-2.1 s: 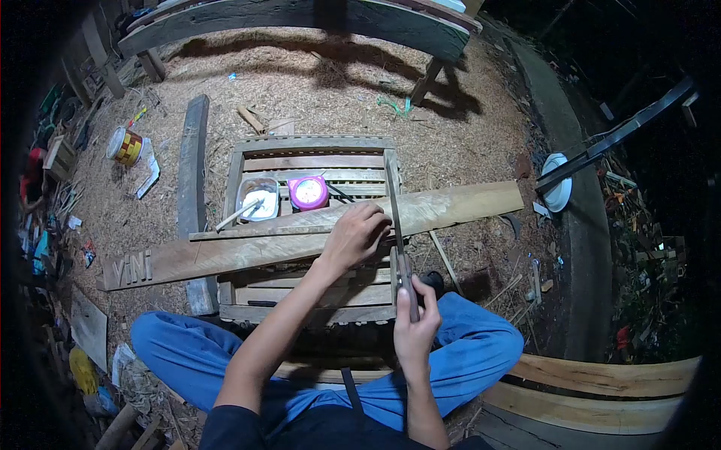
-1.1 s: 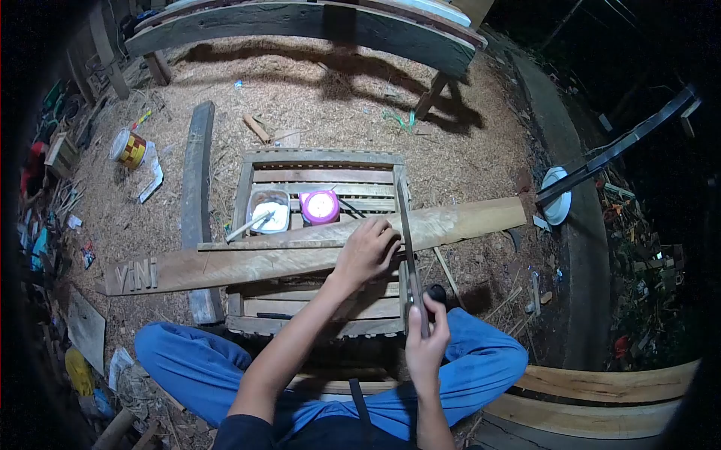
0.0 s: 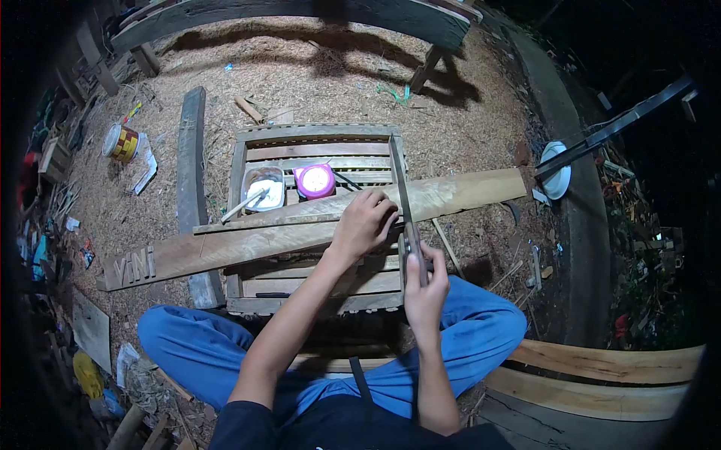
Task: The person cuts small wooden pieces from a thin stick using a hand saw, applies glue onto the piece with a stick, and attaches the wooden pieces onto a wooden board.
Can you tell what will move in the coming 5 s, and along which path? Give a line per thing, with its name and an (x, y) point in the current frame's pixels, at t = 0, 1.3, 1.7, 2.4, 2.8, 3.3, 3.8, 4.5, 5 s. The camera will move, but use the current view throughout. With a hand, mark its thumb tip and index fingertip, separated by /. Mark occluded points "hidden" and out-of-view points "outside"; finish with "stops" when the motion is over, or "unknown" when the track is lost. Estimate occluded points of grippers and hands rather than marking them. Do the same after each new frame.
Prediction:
hand saw: (409, 219) (409, 235) (407, 226) (409, 221) (414, 238) (439, 220) (412, 213) (409, 218) (412, 231)
long thin wooden stick: (297, 222) (297, 221) (295, 225) (297, 221) (297, 223) (309, 229) (303, 240) (295, 239) (295, 237)
left hand: (395, 216)/(390, 210) (395, 215)/(389, 210) (391, 209)/(384, 201) (392, 207)/(385, 200) (392, 207)/(386, 202) (392, 201)/(387, 194) (394, 215)/(390, 208) stops
right hand: (412, 256)/(418, 247) (414, 283)/(421, 272) (413, 274)/(419, 265) (412, 263)/(418, 254) (425, 291)/(430, 280) (444, 281)/(448, 269) (428, 267)/(431, 256) (428, 273)/(431, 264) (425, 283)/(428, 275)

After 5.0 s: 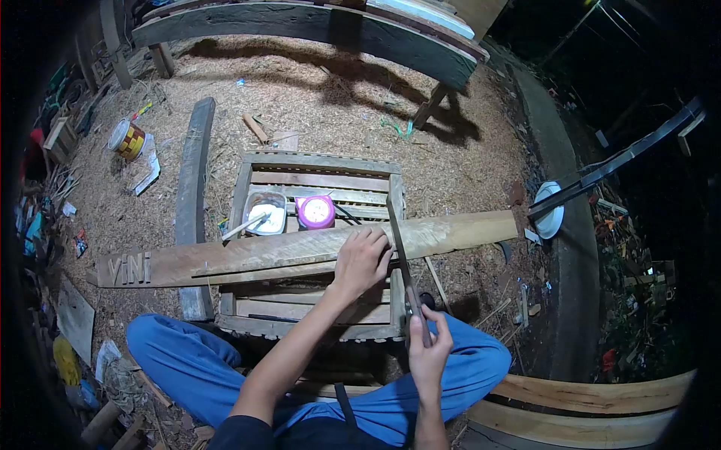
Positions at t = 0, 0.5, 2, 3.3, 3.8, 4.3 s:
hand saw: (406, 268) (405, 268) (375, 252) (371, 245) stops
long thin wooden stick: (293, 263) (294, 267) (263, 301) (223, 270) (219, 280) (235, 275)
left hand: (391, 250)/(384, 245) (390, 253)/(383, 248) (340, 279)/(339, 267) (318, 296)/(316, 287) (321, 297)/(321, 289) (317, 309)/(332, 294)
right hand: (414, 318)/(418, 310) (412, 314)/(417, 305) (379, 301)/(389, 277) (334, 294)/(347, 294) (339, 289)/(354, 293) (358, 301)/(353, 313)

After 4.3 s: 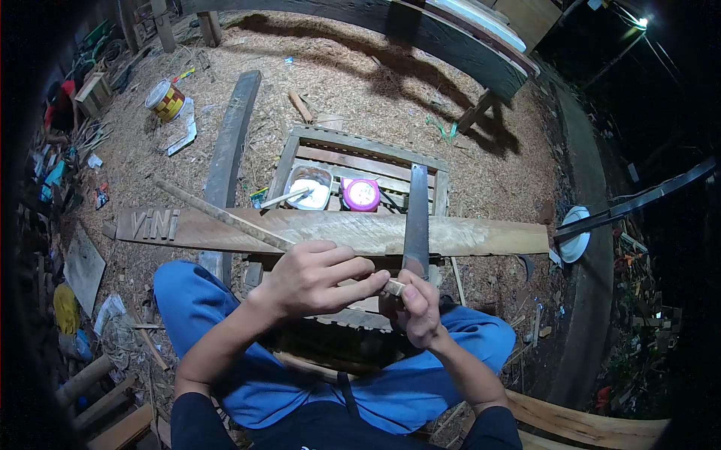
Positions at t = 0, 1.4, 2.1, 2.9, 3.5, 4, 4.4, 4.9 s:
long thin wooden stick: (279, 242) (276, 243) (277, 242) (261, 285) (270, 237) (308, 201) (402, 189) (393, 211)
small wooden piece: hidden hidden hidden hidden (414, 262) (415, 282) (427, 281) (407, 272)
left hand: (361, 290)/(381, 276) (371, 273)/(383, 255) (378, 288)/(375, 271) (366, 268)/(376, 253) (360, 267)/(381, 250) (372, 295)/(377, 293) (390, 301)/(393, 294) (369, 296)/(386, 286)
right hand: (405, 288)/(393, 300) (394, 269)/(409, 275) (392, 283)/(390, 291) (384, 259)/(395, 273) (419, 265)/(395, 262) (419, 288)/(415, 279) (430, 288)/(434, 287) (411, 274)/(418, 278)

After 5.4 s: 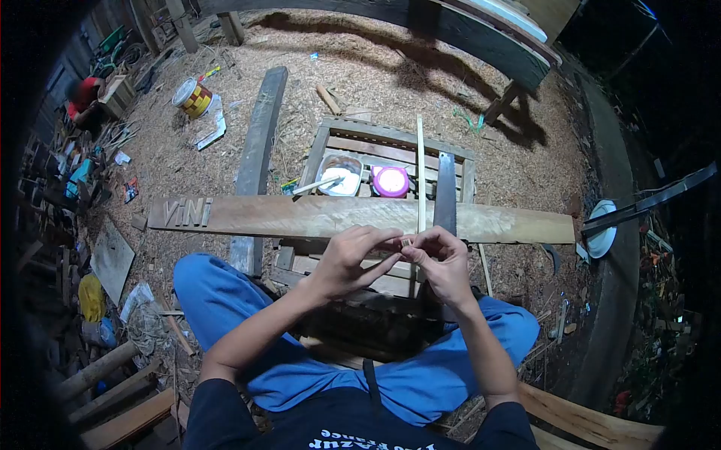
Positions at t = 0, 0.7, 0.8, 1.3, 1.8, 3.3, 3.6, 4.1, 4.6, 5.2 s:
small wooden piece: (406, 242) (393, 257) (393, 258) (388, 254) (386, 248) (353, 228) (318, 220) (284, 210) (283, 205) (306, 209)
short glue applicator stick: (317, 184) (317, 184) (317, 184) (317, 184) (317, 184) (317, 184) (317, 184) (315, 187) (332, 184) (369, 187)
left hand: (395, 261)/(404, 237) (377, 261)/(386, 251) (377, 265)/(385, 255) (380, 260)/(380, 250) (378, 257)/(369, 247) (352, 237)/(352, 222) (316, 230)/(316, 215) (282, 217)/(284, 211) (283, 204)/(286, 208) (302, 213)/(307, 201)
right hand: (406, 249)/(411, 246) (387, 266)/(395, 257) (386, 270)/(394, 262) (391, 265)/(396, 257) (393, 259)/(395, 243) (385, 268)/(389, 260) (370, 257)/(365, 236) (317, 208)/(306, 187) (329, 191)/(319, 178) (382, 201)/(383, 194)

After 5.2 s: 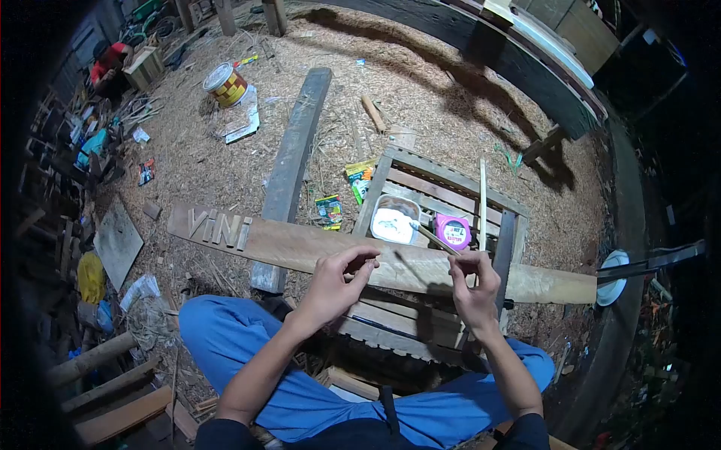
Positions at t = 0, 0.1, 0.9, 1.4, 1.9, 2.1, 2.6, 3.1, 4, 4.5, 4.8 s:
small wooden piece: (373, 260) (384, 262) (432, 283) (423, 289) (409, 295) (410, 296) (418, 295) (413, 293) (414, 296) stops
short glue applicator stick: (437, 241) (448, 250) (491, 276) (476, 280) (456, 282) (454, 282) (447, 293) (445, 293) stops
left hand: (369, 264)/(375, 250) (379, 271)/(383, 256) (428, 283)/(431, 280) (416, 296)/(422, 282) (403, 307)/(406, 289) (404, 306)/(408, 289) (411, 308)/(416, 289) (409, 302)/(411, 281) (409, 306)/(410, 286) (412, 308)/(410, 294) (415, 309)/(412, 296)
right hand: (452, 262)/(457, 256) (468, 271)/(470, 260) (510, 295)/(510, 287) (494, 298)/(492, 289) (476, 297)/(476, 287) (476, 297)/(474, 288) (472, 305)/(471, 295) (470, 306)/(469, 297) (465, 310)/(466, 301) stops

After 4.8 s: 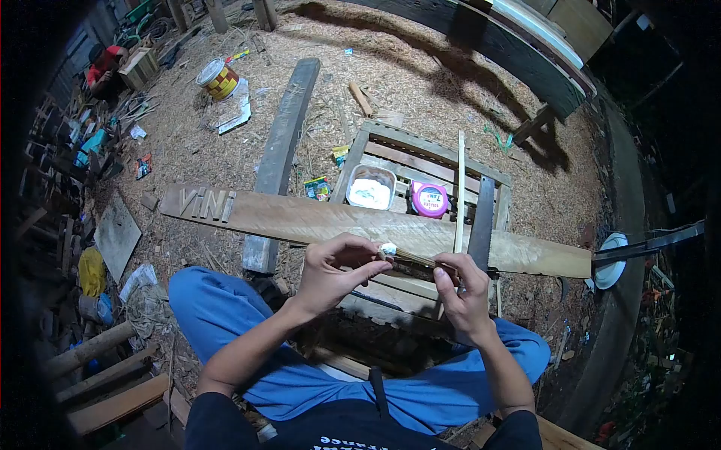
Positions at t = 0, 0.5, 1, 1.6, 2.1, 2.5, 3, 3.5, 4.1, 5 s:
left hand: (382, 265)/(378, 252) (379, 256)/(379, 234) (377, 257)/(379, 240) (378, 263)/(383, 244) (379, 267)/(383, 248) stops

